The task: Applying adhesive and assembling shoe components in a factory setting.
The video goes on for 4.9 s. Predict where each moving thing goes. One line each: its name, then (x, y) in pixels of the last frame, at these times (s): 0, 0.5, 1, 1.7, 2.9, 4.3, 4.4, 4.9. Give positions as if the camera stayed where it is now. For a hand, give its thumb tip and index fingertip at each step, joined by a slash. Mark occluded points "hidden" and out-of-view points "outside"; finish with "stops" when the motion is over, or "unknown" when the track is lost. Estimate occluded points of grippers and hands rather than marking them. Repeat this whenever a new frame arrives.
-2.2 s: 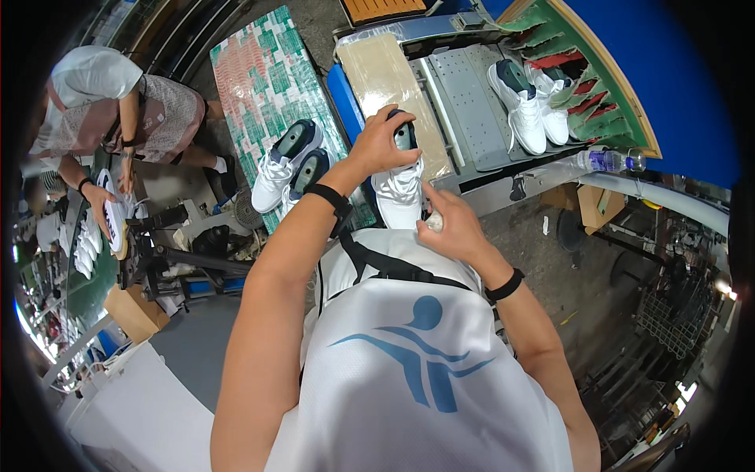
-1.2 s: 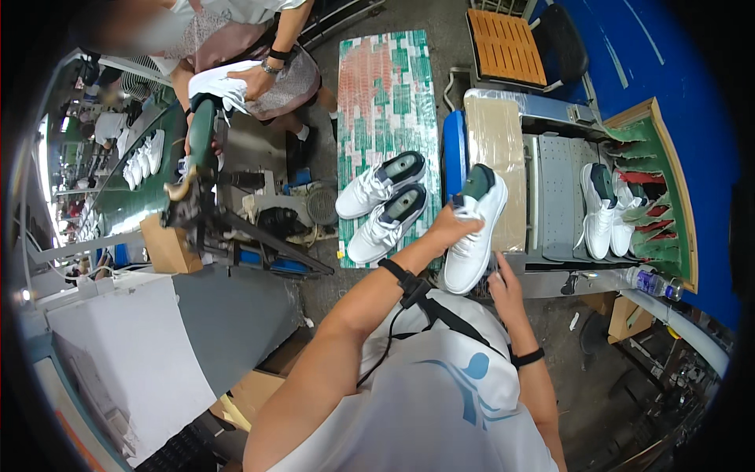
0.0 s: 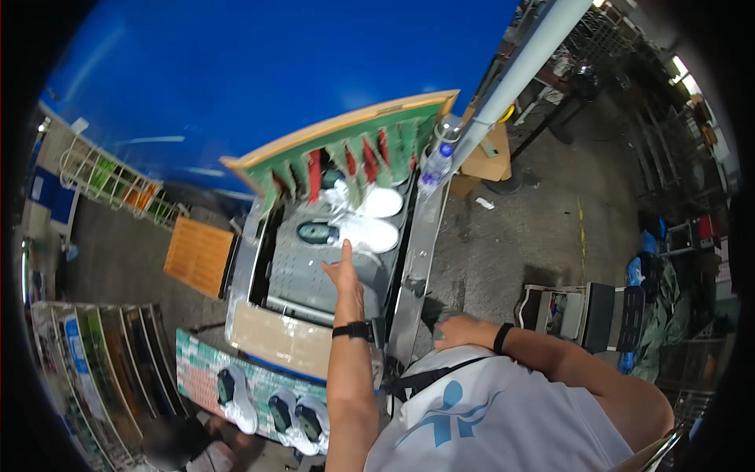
white sneaker on green last: (350, 232) (347, 254) (335, 383) (338, 382) (346, 373) stops
lace hook with white-wrapped handle: hidden hidden (447, 331) hidden (413, 375) (370, 399) (375, 399) (377, 397)
left hand: (348, 243)/(324, 264) (332, 254)/(334, 253) (342, 374)/(320, 378) (314, 378)/(279, 364) (323, 354)/(298, 354) stops
right hand: (438, 348)/(440, 330) (467, 324)/(469, 311) (448, 344)/(437, 323) (375, 406)/(342, 389) (419, 388)/(392, 370) (373, 408)/(349, 389) (375, 411)/(357, 393) (381, 407)/(357, 388)

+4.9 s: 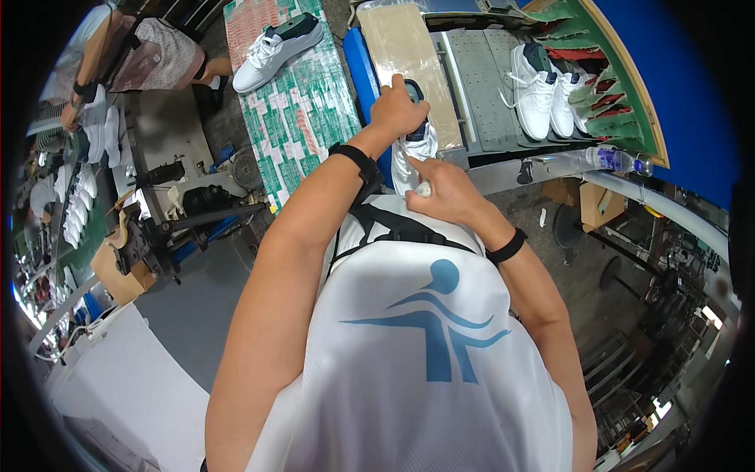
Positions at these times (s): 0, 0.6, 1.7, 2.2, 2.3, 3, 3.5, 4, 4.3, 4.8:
white sneaker on green last: (414, 140) hidden (413, 144) (411, 145) (405, 139) (344, 136) (286, 84) stops
white sneaker on green last: (532, 92) (532, 92) (532, 92) (532, 92) (532, 92) (532, 92) (532, 92) (532, 92) (532, 92) (497, 82)
lace hook with white-wrapped handle: (421, 188) (413, 188) (452, 205) (439, 198) (440, 197) (433, 190) (455, 202) (470, 205) (488, 212) hidden
right hand: (413, 198)/(414, 161) (408, 196)/(412, 160) (448, 212)/(448, 181) (431, 201)/(435, 161) (433, 203)/(436, 166) (428, 196)/(433, 176) (447, 208)/(457, 190) (463, 211)/(474, 194) (481, 220)/(490, 205) (492, 224)/(496, 214)

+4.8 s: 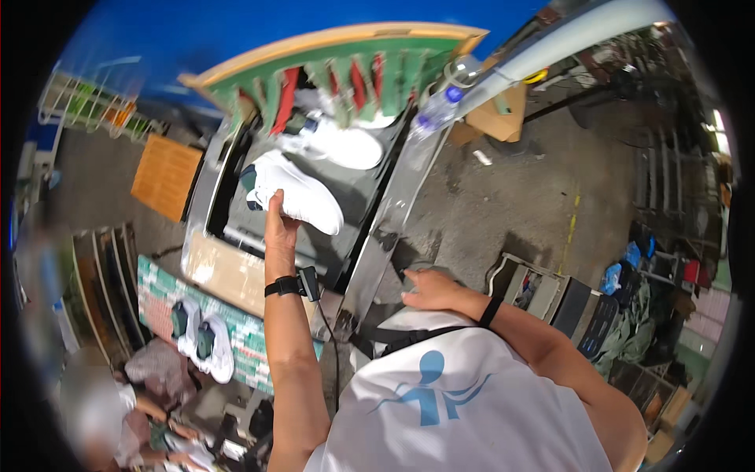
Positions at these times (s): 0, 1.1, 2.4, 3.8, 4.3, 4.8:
white sneaker on green last: (294, 192) (280, 347) (291, 324) (293, 332) (291, 336) (289, 339)
lace hook with white-wrapped handle: hidden (346, 335) (333, 328) (373, 347) (343, 341) hidden
left hand: (283, 193)/(285, 185) (291, 339)/(298, 341) (301, 301)/(274, 272) (295, 301)/(271, 272) (296, 301)/(271, 271) (302, 307)/(274, 269)
right hand: (405, 297)/(410, 271) (340, 348)/(323, 316) (328, 340)/(308, 307) (364, 359)/(344, 325) (338, 351)/(321, 320) (323, 354)/(302, 327)

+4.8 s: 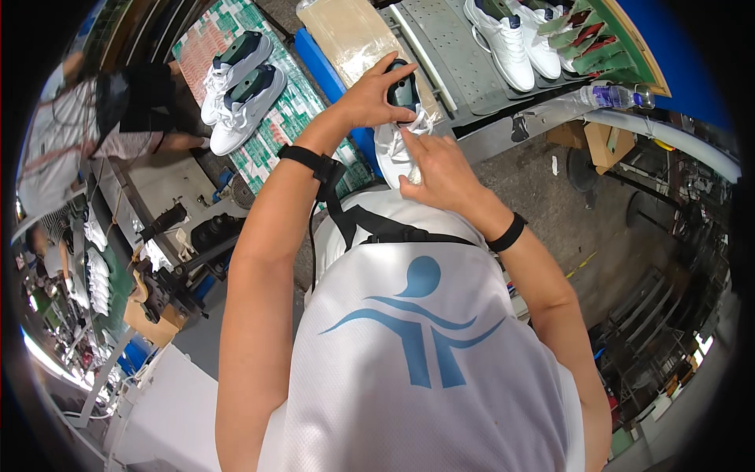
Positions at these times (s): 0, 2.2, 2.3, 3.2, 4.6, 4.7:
white sneaker on green last: (399, 127) (289, 141) (284, 140) stops
white sneaker on green last: (500, 42) (500, 42) (500, 42) (483, 42) (387, 120) (387, 120)
left hand: (411, 119)/(418, 67) (286, 143)/(273, 128) (281, 146)/(268, 129) (474, 35)/(465, 32) (392, 92)/(378, 57) (395, 97)/(380, 54)
right hand: (404, 178)/(406, 134) (461, 170)/(463, 157) (462, 170)/(465, 158) (505, 176)/(504, 162) (392, 172)/(385, 123) (388, 171)/(386, 122)

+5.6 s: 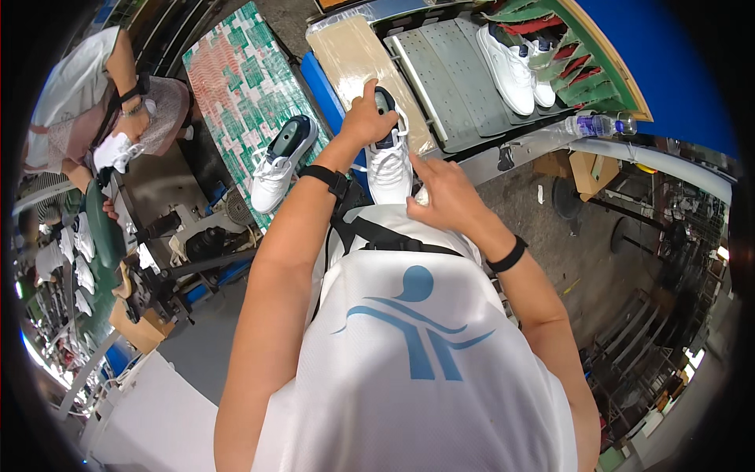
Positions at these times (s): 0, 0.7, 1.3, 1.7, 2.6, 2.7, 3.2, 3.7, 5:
white sneaker on green last: (388, 150) (389, 151) (384, 153) (385, 152) (384, 150) (384, 152) (384, 152) (380, 151) (298, 194)
white sneaker on green last: (507, 70) (507, 70) (507, 70) (507, 70) (507, 70) (507, 70) (507, 70) (507, 70) (471, 75)
lace hook with white-wrapped handle: (420, 194) (423, 180) (419, 181) (420, 181) (418, 182) (416, 189) (423, 182) (429, 177) (494, 209)
left hand: (395, 117)/(373, 83) (393, 117)/(371, 81) (390, 116)/(368, 80) (392, 116)/(368, 79) (392, 116)/(369, 81) (390, 115)/(367, 78) (395, 118)/(371, 82) (394, 123)/(354, 92) (497, 80)/(450, 65)
right hand: (412, 201)/(415, 155) (416, 185)/(421, 152) (406, 189)/(410, 151) (405, 189)/(409, 147) (406, 189)/(410, 153) (408, 195)/(411, 156) (386, 201)/(385, 160) (429, 184)/(418, 163) (487, 213)/(491, 195)

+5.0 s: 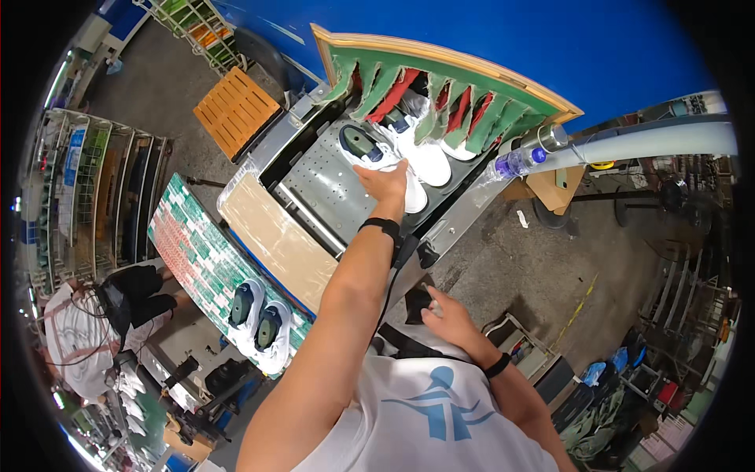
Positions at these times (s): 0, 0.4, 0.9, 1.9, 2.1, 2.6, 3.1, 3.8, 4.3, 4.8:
white sneaker on green last: (382, 165) (350, 209) (306, 310) (312, 295) (315, 302) stops
lace hook with white-wrapped handle: (433, 306) (445, 298) (379, 318) (348, 318) (341, 318) (384, 351) (355, 331) (328, 336) (339, 340) (349, 332)
left hand: (404, 161)/(355, 169) (349, 204)/(349, 194) (334, 304)/(290, 291) (310, 269)/(286, 244) (312, 268)/(284, 246) (312, 268)/(278, 249) stops
right hand: (424, 315)/(430, 290) (436, 303)/(438, 286) (371, 328)/(370, 300) (317, 364)/(308, 341) (334, 336)/(325, 308) (374, 361)/(361, 324) (349, 341)/(336, 307) (327, 350)/(318, 320) (336, 347)/(320, 316) (345, 342)/(335, 308)

